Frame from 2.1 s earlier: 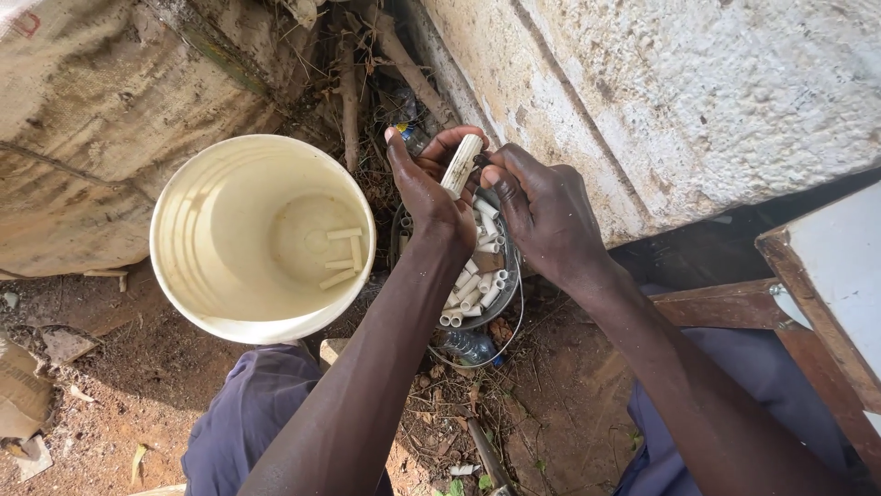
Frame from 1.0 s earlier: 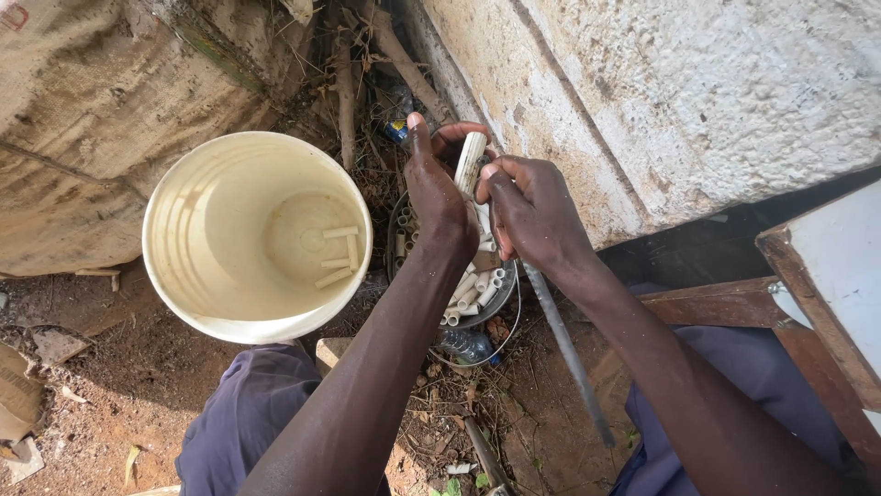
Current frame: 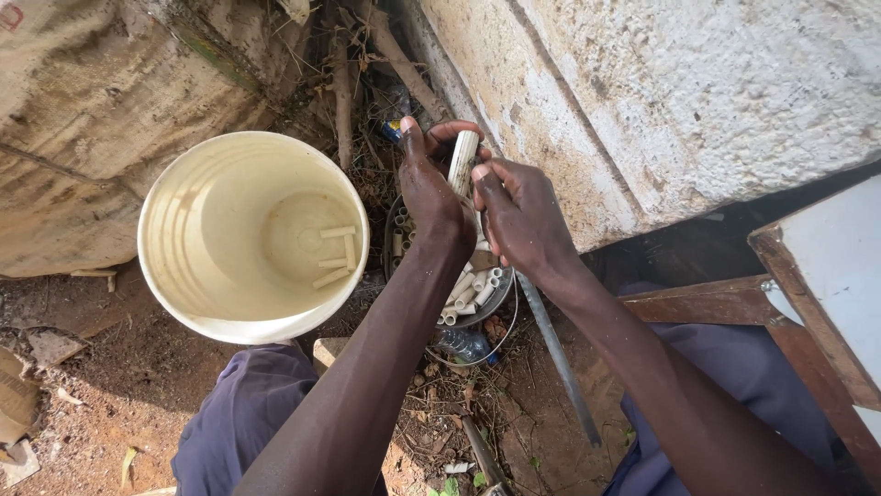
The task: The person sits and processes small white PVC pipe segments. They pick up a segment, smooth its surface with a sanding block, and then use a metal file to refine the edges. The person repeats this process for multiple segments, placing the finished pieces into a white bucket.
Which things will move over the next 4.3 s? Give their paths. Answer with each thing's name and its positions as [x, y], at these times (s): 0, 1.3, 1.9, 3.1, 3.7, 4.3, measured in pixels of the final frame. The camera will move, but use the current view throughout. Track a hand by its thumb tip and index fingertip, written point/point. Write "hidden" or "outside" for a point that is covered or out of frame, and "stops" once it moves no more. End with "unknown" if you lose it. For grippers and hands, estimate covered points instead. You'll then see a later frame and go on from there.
white pipe segment: [463, 163] [428, 183] hidden [460, 201] [477, 177] [468, 191]
long thin metal file blade: [537, 307] [511, 302] [473, 319] [471, 329] stops
dark red sandpaper piece: [483, 259] [483, 259] hidden [489, 194] [474, 196] [490, 169]
left hand: [402, 127]/[472, 132] [362, 140]/[444, 154] [446, 247]/[450, 262] [405, 157]/[462, 172] [394, 149]/[455, 166] [399, 169]/[471, 160]
right hand: [486, 169]/[472, 208] [473, 205]/[462, 218] [483, 280]/[471, 264] [480, 214]/[493, 173] [476, 210]/[455, 203] [456, 214]/[444, 211]

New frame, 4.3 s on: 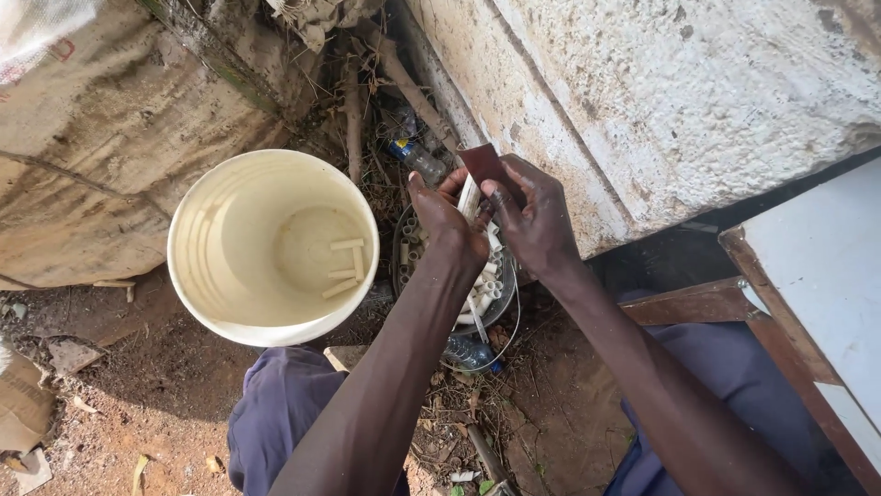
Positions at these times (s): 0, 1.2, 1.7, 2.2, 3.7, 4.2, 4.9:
white pipe segment: [469, 198] [467, 180] [464, 193] [465, 198] [494, 171] [445, 191] [461, 189]
dark red sandpaper piece: [489, 174] [505, 174] [495, 184] [488, 190] [541, 175] [513, 199] [483, 206]
left hand: [407, 178]/[472, 170] [402, 141]/[476, 149] [391, 152]/[475, 161] [396, 151]/[484, 164] [453, 138]/[483, 147] [429, 167]/[454, 153] [457, 179]/[477, 169]
right hand: [459, 214]/[449, 212] [499, 180]/[493, 164] [480, 183]/[469, 177] [482, 212]/[471, 201] [505, 174]/[522, 137] [500, 180]/[496, 160] [470, 207]/[461, 206]

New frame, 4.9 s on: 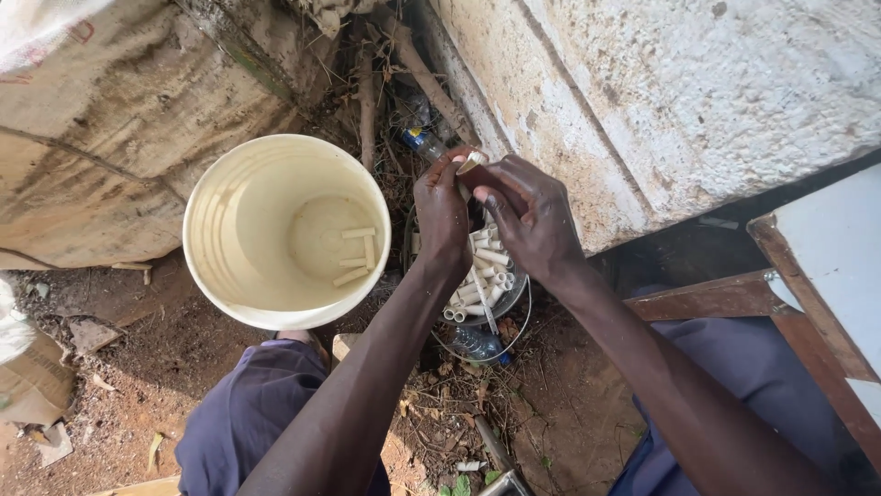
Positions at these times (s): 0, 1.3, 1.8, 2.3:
white pipe segment: [468, 171] [474, 173] [492, 169] [470, 171]
dark red sandpaper piece: [490, 187] [508, 163] [528, 167] [506, 177]
left hand: [463, 161]/[484, 150] [457, 148]/[479, 146] [487, 137]/[492, 140] [429, 133]/[474, 149]
right hand: [476, 189]/[468, 188] [492, 156]/[485, 153] [520, 163]/[528, 137] [493, 170]/[491, 136]

